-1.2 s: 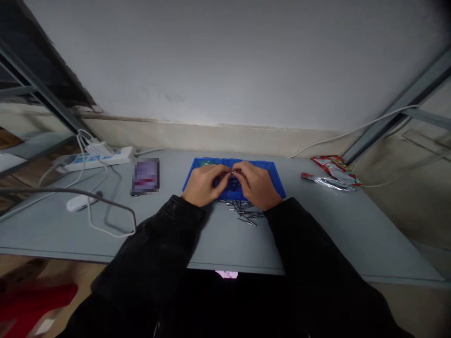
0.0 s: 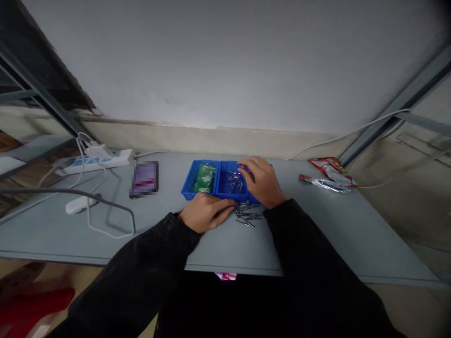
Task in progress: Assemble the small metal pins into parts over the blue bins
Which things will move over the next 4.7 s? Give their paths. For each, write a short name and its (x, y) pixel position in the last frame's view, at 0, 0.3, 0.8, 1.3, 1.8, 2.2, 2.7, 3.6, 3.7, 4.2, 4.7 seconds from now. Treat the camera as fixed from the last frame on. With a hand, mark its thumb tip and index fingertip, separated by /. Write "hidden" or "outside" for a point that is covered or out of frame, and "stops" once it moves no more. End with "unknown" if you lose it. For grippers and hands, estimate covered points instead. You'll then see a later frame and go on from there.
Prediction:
small metal pin: hidden hidden hidden (233, 193) (236, 168) (231, 173) stops
left hand: (232, 210)/(236, 206) (233, 213)/(233, 211) (233, 213)/(234, 211) (232, 196)/(233, 193) (234, 175)/(235, 174) (229, 178)/(230, 175) stops
right hand: (240, 170)/(236, 167) (239, 171)/(236, 170) (238, 171)/(235, 170) (243, 168)/(239, 165) (240, 172)/(231, 171) (236, 175)/(232, 176) (236, 177)/(230, 176) (236, 175)/(232, 179) (235, 175)/(232, 179) (235, 177)/(230, 177) (238, 172)/(235, 177)

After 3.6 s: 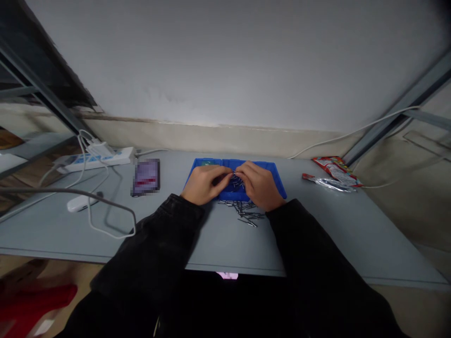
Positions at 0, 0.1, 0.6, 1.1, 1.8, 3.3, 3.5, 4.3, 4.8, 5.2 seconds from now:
right hand: (238, 173)/(234, 177) (238, 173)/(234, 177) (237, 175)/(232, 175) (241, 170)/(237, 175) (244, 170)/(243, 178) (237, 173)/(241, 183) (237, 173)/(240, 181) (245, 169)/(245, 177) stops

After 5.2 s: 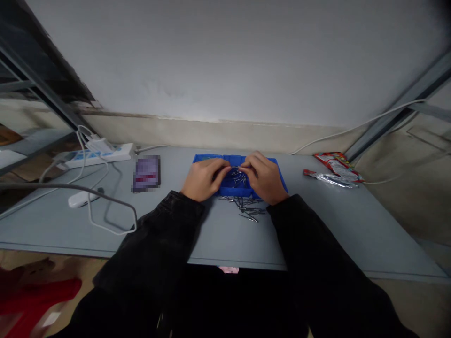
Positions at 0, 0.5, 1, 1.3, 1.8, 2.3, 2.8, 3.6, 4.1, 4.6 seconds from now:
left hand: (230, 169)/(230, 170) (230, 169)/(230, 169) (230, 169)/(230, 169) (230, 169)/(230, 170) (230, 169)/(230, 170) (230, 169)/(230, 169) (230, 169)/(231, 169) (230, 169)/(230, 170) (230, 168)/(229, 169) (227, 197)/(228, 194)
right hand: (242, 166)/(243, 172) (241, 166)/(241, 171) (242, 166)/(241, 171) (241, 166)/(241, 171) (242, 166)/(240, 171) (242, 166)/(240, 171) (241, 166)/(240, 171) (243, 165)/(240, 171) (244, 165)/(243, 170) (243, 163)/(238, 160)

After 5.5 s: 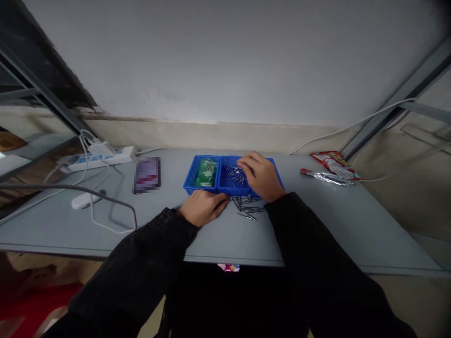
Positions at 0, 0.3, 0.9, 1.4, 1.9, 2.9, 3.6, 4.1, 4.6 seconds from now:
left hand: (227, 202)/(225, 201) (226, 203)/(225, 203) (228, 165)/(229, 163) (228, 173)/(230, 173) (228, 175)/(231, 174) (228, 174)/(227, 177) stops
right hand: (241, 164)/(236, 166) (241, 164)/(236, 167) (239, 166)/(234, 166) (238, 170)/(229, 172) (233, 171)/(230, 173) (234, 172)/(230, 173) (233, 172)/(231, 175) (235, 171)/(233, 174) (234, 171)/(232, 171)

